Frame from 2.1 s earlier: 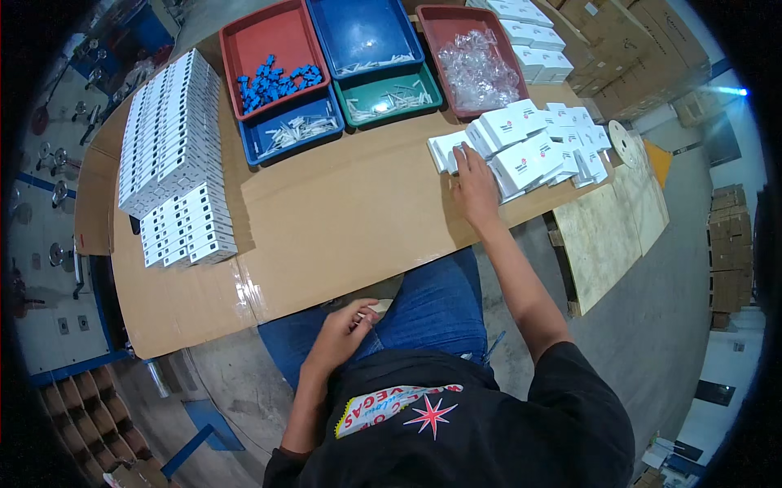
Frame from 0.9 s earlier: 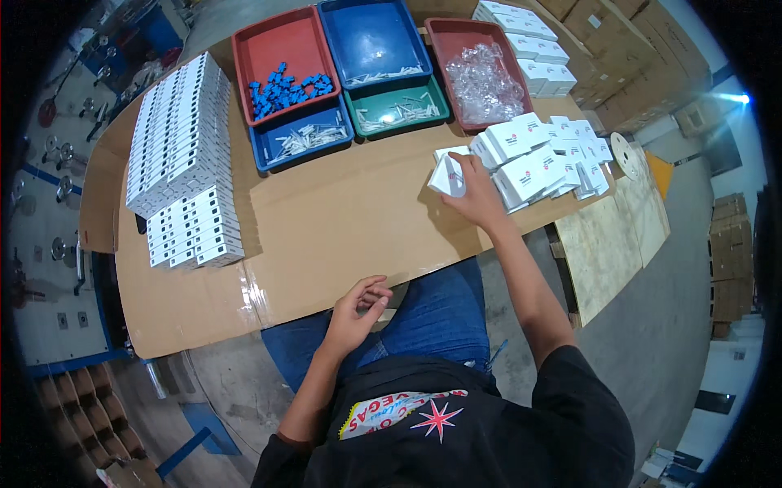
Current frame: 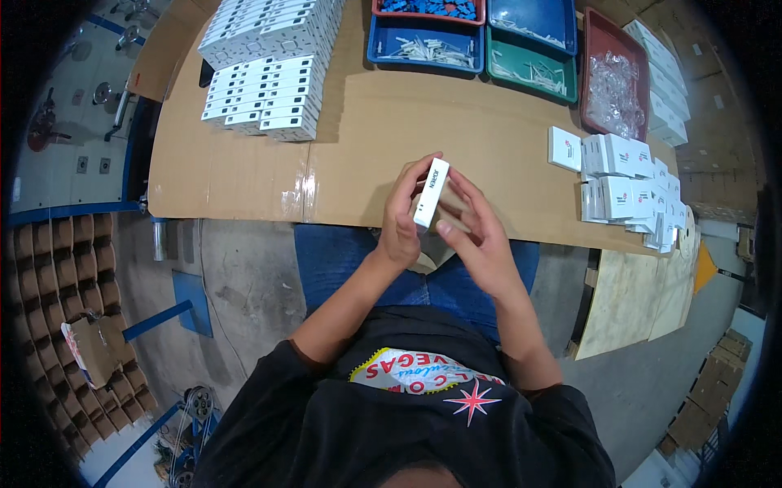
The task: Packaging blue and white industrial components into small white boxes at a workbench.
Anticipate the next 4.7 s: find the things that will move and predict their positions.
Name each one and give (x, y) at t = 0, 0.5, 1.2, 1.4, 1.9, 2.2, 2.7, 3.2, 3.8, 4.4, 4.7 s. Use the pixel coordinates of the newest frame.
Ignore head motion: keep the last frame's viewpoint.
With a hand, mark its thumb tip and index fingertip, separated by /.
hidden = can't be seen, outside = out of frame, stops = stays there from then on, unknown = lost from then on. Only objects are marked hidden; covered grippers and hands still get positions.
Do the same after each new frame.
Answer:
white plastic box base: (430, 193) (417, 212) (421, 205) (419, 202) (413, 201) (418, 205) (415, 214) (415, 217) (419, 220) (409, 207) (414, 210)
white square box lid: (437, 195) (424, 214) (430, 208) (426, 205) (420, 204) (425, 207) (423, 214) (423, 216) (427, 220) (417, 208) (420, 212)
left hand: (406, 217)/(430, 150) (447, 270)/(434, 171) (442, 273)/(406, 159) (410, 222)/(414, 165) (401, 216)/(414, 162) (405, 223)/(428, 173) (414, 241)/(424, 179) (424, 244)/(422, 183) (420, 252)/(401, 167) (383, 225)/(401, 161) (403, 230)/(420, 176)
right hand: (437, 228)/(453, 172) (425, 240)/(431, 195) (427, 254)/(439, 171) (425, 249)/(448, 167) (410, 241)/(434, 175) (418, 234)/(439, 178) (417, 241)/(431, 187) (418, 246)/(429, 190) (413, 233)/(427, 177) (415, 240)/(422, 184) (409, 247)/(421, 186)

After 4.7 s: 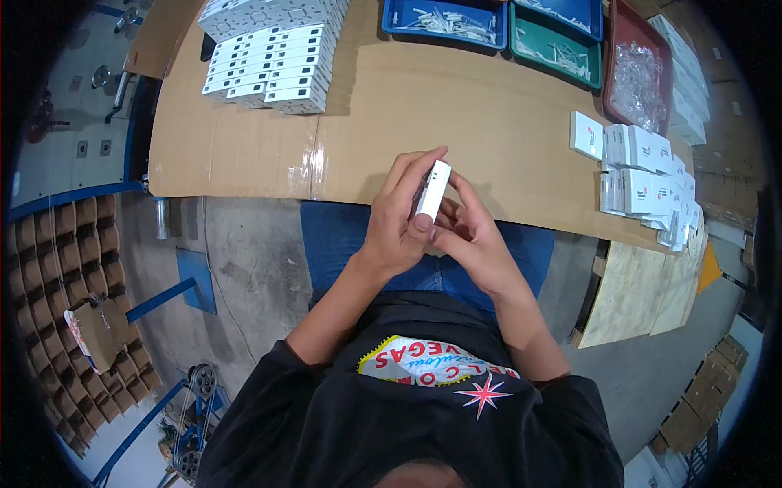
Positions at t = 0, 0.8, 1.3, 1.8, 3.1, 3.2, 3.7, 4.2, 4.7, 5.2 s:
white plastic box base: (431, 193) (423, 212) (404, 193) (414, 192) (415, 198) (415, 193) (428, 189) (424, 190) (419, 190) (438, 187)
white square box lid: (439, 195) (430, 214) (411, 195) (420, 194) (421, 202) (421, 197) (434, 192) (430, 193) (425, 193) (447, 188)
left hand: (422, 216)/(439, 156) (407, 231)/(433, 175) (354, 202)/(412, 155) (369, 204)/(423, 153) (388, 203)/(429, 155) (388, 194)/(429, 155) (419, 203)/(426, 154) (422, 204)/(428, 161) (418, 189)/(423, 156) (419, 191)/(429, 145)
right hand: (425, 232)/(439, 166) (413, 248)/(430, 179) (419, 248)/(429, 170) (416, 239)/(434, 162) (426, 215)/(440, 168) (423, 225)/(443, 165) (428, 221)/(438, 176) (430, 222)/(427, 172) (423, 227)/(430, 170) (430, 229)/(457, 156)

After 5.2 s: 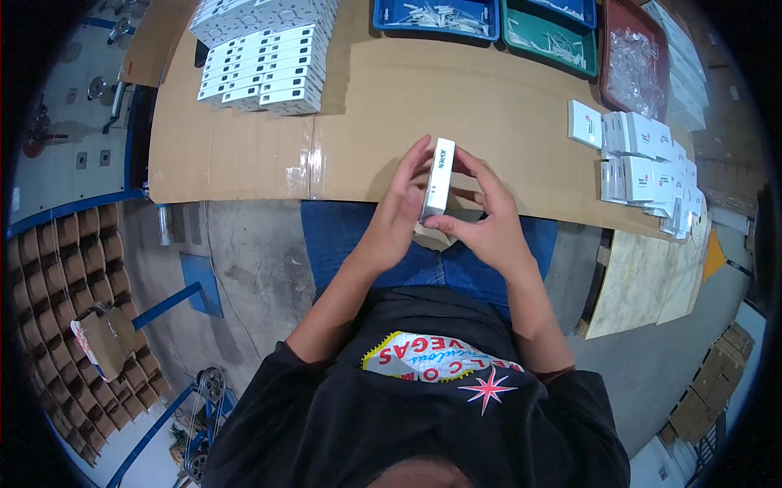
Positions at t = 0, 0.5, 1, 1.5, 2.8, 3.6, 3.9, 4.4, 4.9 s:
white plastic box base: (436, 181) (428, 177) (427, 187) (429, 196) (434, 185) (435, 174) (417, 177) (440, 170) (430, 174)
white square box lid: (445, 182) (435, 178) (434, 189) (436, 198) (447, 182) (448, 172) (431, 177) (453, 166) (446, 176)
left hand: (416, 186)/(425, 139) (409, 184)/(423, 137) (404, 193)/(430, 149) (411, 206)/(430, 160) (425, 200)/(433, 140) (433, 184)/(433, 152) (387, 147)/(424, 140) (421, 174)/(437, 154) (401, 187)/(431, 153)
right hand: (429, 223)/(454, 149) (426, 211)/(438, 157) (424, 220)/(432, 159) (423, 229)/(432, 164) (429, 207)/(451, 152) (447, 185)/(448, 153) (432, 208)/(442, 153) (433, 203)/(444, 150) (420, 204)/(437, 157)

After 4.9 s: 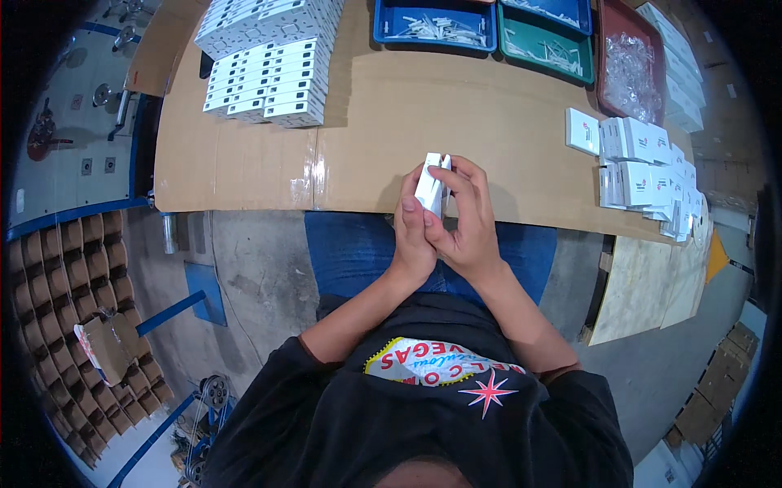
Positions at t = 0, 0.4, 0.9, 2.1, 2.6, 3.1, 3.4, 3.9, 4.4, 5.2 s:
white plastic box base: (429, 185) (421, 182) (427, 186) (406, 188) (412, 196) (428, 195) (425, 217) (427, 231) (426, 235) (394, 162)
white square box lid: (445, 187) (433, 184) (437, 187) (417, 191) (423, 195) (439, 200) (435, 212) (436, 230) (437, 232) (453, 197)
left hand: (401, 198)/(430, 164) (390, 182)/(422, 156) (411, 192)/(425, 150) (378, 178)/(414, 156) (365, 159)/(417, 149) (406, 178)/(420, 147) (438, 268)/(428, 167) (428, 285)/(436, 189) (440, 275)/(440, 200) (371, 150)/(385, 125)
right hand: (419, 214)/(436, 169) (437, 200)/(458, 155) (428, 218)/(433, 176) (417, 236)/(431, 169) (416, 241)/(427, 162) (426, 233)/(435, 162) (425, 213)/(434, 169) (443, 208)/(431, 183) (440, 213)/(423, 190) (482, 189)/(463, 171)

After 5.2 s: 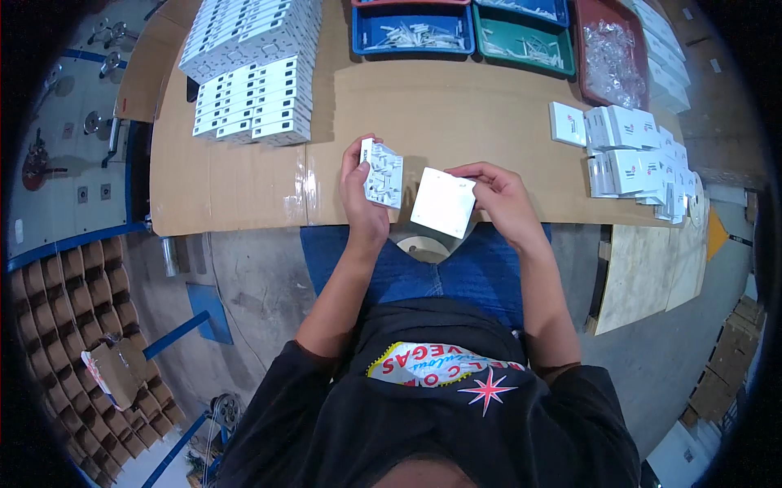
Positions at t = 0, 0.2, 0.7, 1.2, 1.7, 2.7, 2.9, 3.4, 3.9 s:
white plastic box base: (382, 173) (405, 166) (424, 154) (431, 138) stops
white square box lid: (444, 203) (464, 180) (493, 137) (504, 143) stops
small clear plastic bag: hidden hidden hidden hidden hidden hidden (589, 32) (620, 32) (523, 108)
left hand: (360, 164)/(372, 137) (387, 158)/(382, 132) (432, 183)/(398, 123) (444, 173)/(404, 115) (434, 184)/(392, 128) (440, 181)/(395, 130) unknown
right hand: (472, 191)/(452, 176) (487, 168)/(473, 150) (501, 147)/(504, 119) (500, 165)/(504, 129) (573, 123)/(571, 109) (598, 35)/(594, 27) (592, 30)/(594, 24) (627, 33)/(627, 35) (548, 109)/(548, 103)

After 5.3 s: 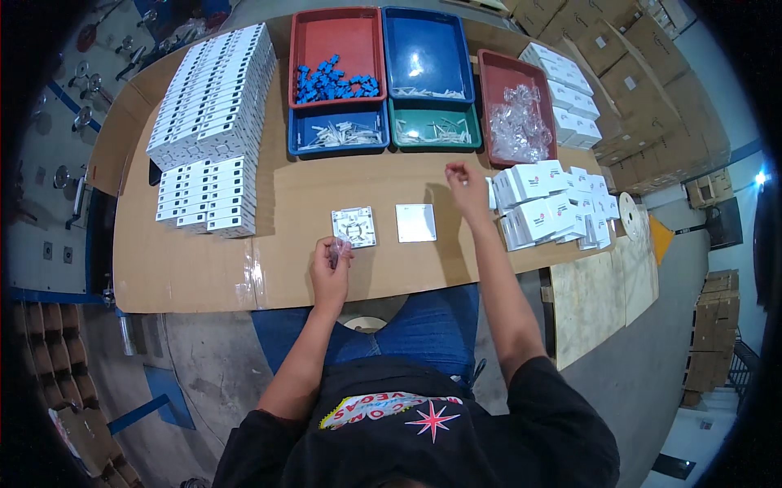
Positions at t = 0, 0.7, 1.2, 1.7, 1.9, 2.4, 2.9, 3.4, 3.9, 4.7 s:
small clear plastic bag: (340, 250) (347, 248) (357, 243) (362, 248) (362, 248) (360, 255) (370, 248) (369, 244) (363, 248) (350, 248)
small thin clear tube: hidden (450, 129) (438, 170) (387, 235) (388, 234) (388, 234) (396, 229) (396, 228) (389, 234) hidden
left hand: (348, 245)/(343, 243) (348, 248)/(349, 242) (359, 247)/(360, 243) (363, 252)/(360, 241) (362, 252)/(364, 240) (350, 245)/(363, 242) (368, 255)/(364, 255) (365, 253)/(361, 242) (373, 253)/(367, 239) (343, 241)/(357, 246)
right hand: (447, 172)/(448, 169) (451, 131)/(451, 128) (436, 172)/(431, 167) (370, 239)/(372, 236) (373, 239)/(377, 235) (368, 244)/(370, 238) (374, 236)/(380, 231) (378, 232)/(387, 228) (375, 241)/(380, 237) (443, 134)/(440, 133)

